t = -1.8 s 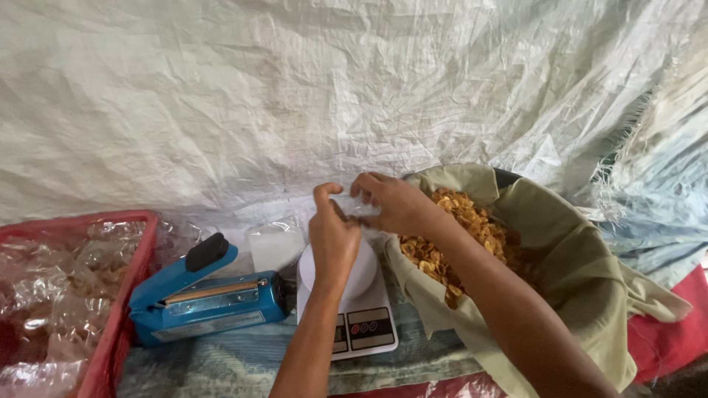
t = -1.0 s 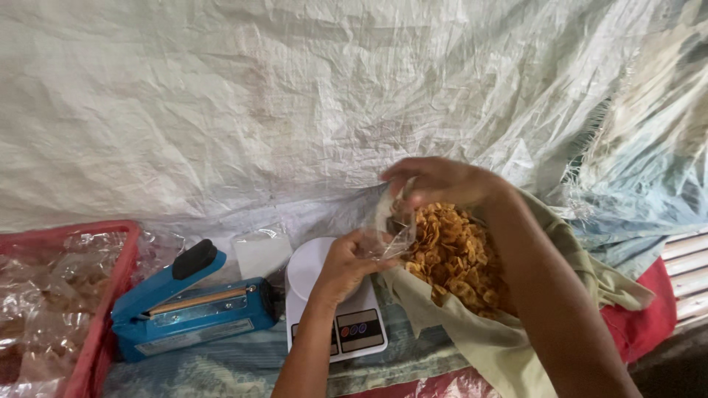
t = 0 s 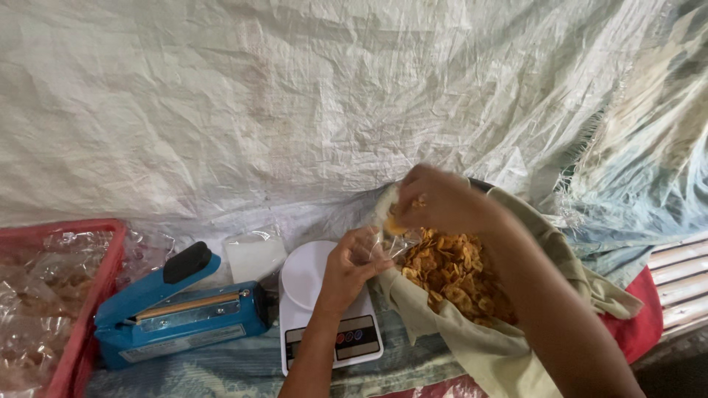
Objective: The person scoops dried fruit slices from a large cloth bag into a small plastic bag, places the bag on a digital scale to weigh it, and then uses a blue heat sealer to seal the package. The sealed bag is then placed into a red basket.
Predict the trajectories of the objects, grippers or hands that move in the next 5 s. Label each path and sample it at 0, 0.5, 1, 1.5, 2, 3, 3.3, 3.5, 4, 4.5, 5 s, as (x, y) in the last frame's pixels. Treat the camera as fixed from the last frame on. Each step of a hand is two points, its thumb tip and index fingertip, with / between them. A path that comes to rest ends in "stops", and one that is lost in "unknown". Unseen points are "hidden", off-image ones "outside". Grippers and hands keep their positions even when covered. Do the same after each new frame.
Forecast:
dried fruit slice: hidden hidden hidden (443, 233) (402, 207) hidden hidden hidden hidden hidden hidden
left hand: (389, 264)/(375, 230) (388, 267)/(388, 255) (385, 260)/(384, 245) (389, 262)/(387, 245) (392, 266)/(388, 243) (386, 265)/(383, 240) (386, 269)/(387, 243) (383, 260)/(380, 238) (383, 261)/(382, 241) (386, 254)/(387, 232) (383, 251)/(384, 243)
right hand: (404, 224)/(407, 223) (397, 211)/(387, 208) (443, 243)/(453, 236) (449, 231)/(454, 232) (411, 205)/(415, 196) (384, 213)/(372, 210) (380, 201)/(383, 199) (395, 187)/(391, 180) (389, 237)/(383, 233) (411, 190)/(398, 181) (435, 228)/(439, 213)

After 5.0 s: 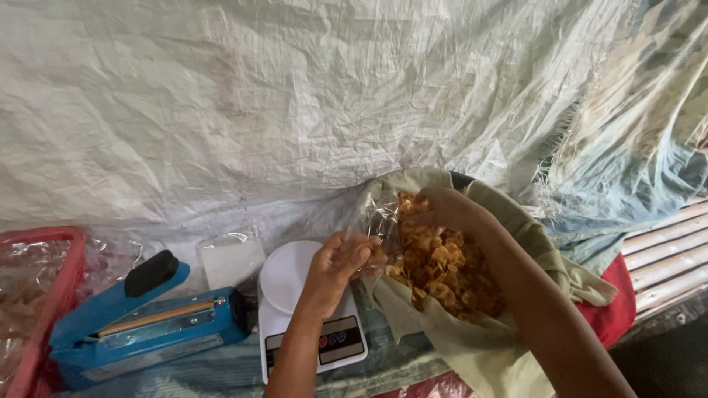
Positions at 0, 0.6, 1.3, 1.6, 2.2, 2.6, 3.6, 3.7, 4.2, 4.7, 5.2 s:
dried fruit slice: hidden hidden hidden hidden hidden hidden (401, 200) (402, 225) hidden hidden hidden
left hand: (365, 250)/(366, 242) (364, 250)/(365, 234) (372, 252)/(366, 229) (378, 261)/(368, 232) (369, 253)/(364, 229) (362, 248)/(360, 230) (373, 254)/(369, 233) (371, 250)/(370, 232) (367, 247)/(355, 215) (360, 243)/(355, 223) (357, 242)/(354, 224)
right hand: (417, 223)/(421, 207) (433, 278)/(438, 276) (408, 181)/(413, 178) (410, 173)/(417, 170) (406, 238)/(401, 234) (432, 251)/(440, 235) (408, 203)/(406, 192) (407, 218)/(400, 211) (398, 216)/(394, 212) (418, 236)/(428, 227) (425, 237)/(425, 220)

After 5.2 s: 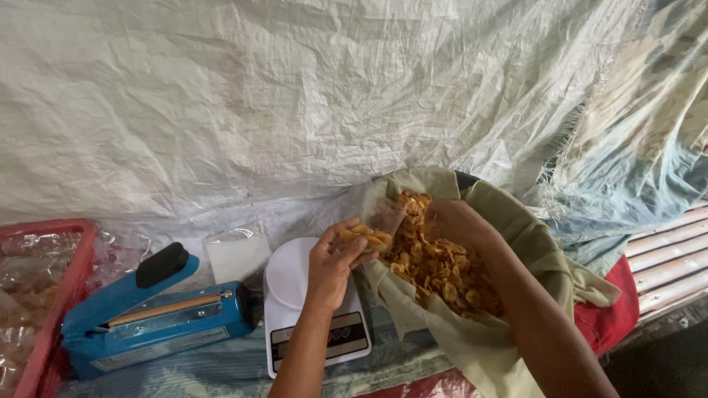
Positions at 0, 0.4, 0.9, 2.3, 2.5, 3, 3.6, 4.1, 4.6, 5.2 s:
small clear plastic bag: (374, 226) (374, 226) (387, 228) (383, 233) (382, 232) (383, 225) (388, 224) (388, 225) (386, 227) (374, 221)
left hand: (362, 241)/(360, 223) (362, 239)/(360, 223) (373, 243)/(368, 224) (353, 231)/(369, 218) (377, 249)/(365, 217) (374, 246)/(372, 222) (377, 241)/(376, 221) (378, 246)/(375, 218) (373, 242)/(378, 225) (358, 232)/(361, 222)
right hand: (428, 238)/(428, 222) (428, 213)/(424, 205) (421, 183)/(422, 172) (397, 214)/(389, 210) (391, 216)/(386, 208) (441, 270)/(444, 264) (441, 170)/(440, 161) (407, 207)/(398, 208) (412, 181)/(402, 174) (426, 211)/(427, 203)

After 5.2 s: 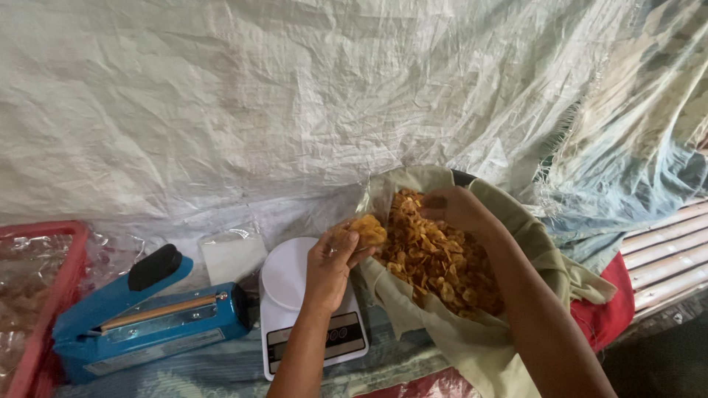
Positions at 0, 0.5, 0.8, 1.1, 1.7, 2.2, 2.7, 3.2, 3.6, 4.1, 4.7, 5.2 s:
small clear plastic bag: (371, 222) (374, 222) (382, 224) (381, 228) (383, 224) (379, 222) (385, 225) (390, 229) (383, 224) stops
dried fruit slice: hidden hidden (429, 160) (380, 209) hidden hidden hidden hidden hidden hidden hidden hidden
left hand: (354, 234)/(358, 224) (357, 237)/(359, 225) (365, 242)/(367, 227) (365, 240)/(367, 226) (372, 244)/(372, 234) (369, 240)/(368, 221) (374, 246)/(370, 222) (377, 251)/(372, 227) (384, 258)/(375, 226) (378, 249)/(374, 226) (373, 248)/(373, 229) (375, 249)/(372, 223)
right hand: (423, 212)/(423, 203) (427, 207)/(428, 203) (436, 189)/(429, 165) (387, 201)/(390, 177) (415, 204)/(427, 204) (425, 288)/(433, 280) (446, 270)/(452, 263) (395, 200)/(396, 187) (387, 205)/(376, 206) (454, 234)/(454, 228) (456, 247)/(449, 246) (453, 215)/(448, 213)

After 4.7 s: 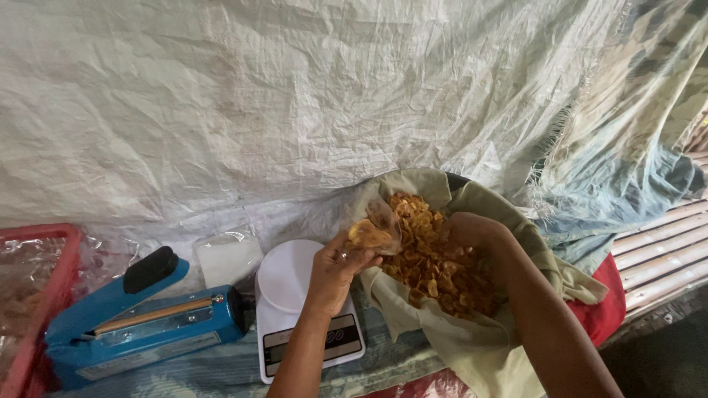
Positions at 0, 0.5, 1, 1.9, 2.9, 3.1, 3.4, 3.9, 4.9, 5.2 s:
right hand: (451, 249)/(445, 247) (447, 217)/(443, 214) (386, 216)/(387, 210) (419, 216)/(423, 202) (421, 193)/(417, 197) (408, 195)/(408, 205) (402, 192)/(400, 195) (396, 204)/(395, 201) (422, 235)/(414, 238) (435, 239)/(440, 239)

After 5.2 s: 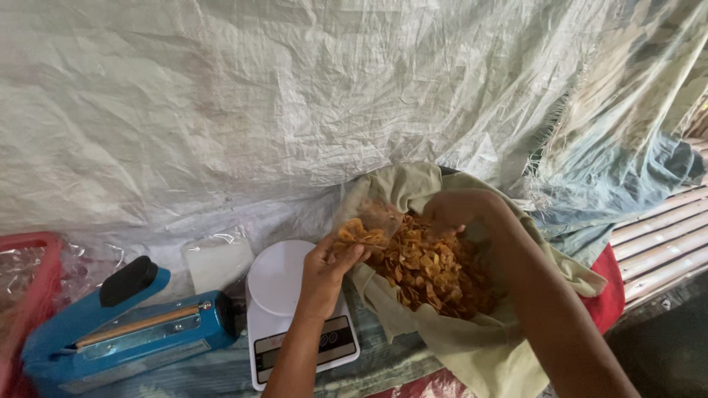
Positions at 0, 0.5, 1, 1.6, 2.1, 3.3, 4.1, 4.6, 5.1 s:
right hand: (429, 235)/(434, 236) (440, 237)/(432, 240) (437, 270)/(432, 264) (387, 204)/(386, 195) (378, 199)/(364, 195) (440, 269)/(421, 245) (389, 202)/(393, 201) (397, 198)/(390, 199) (422, 238)/(420, 236)

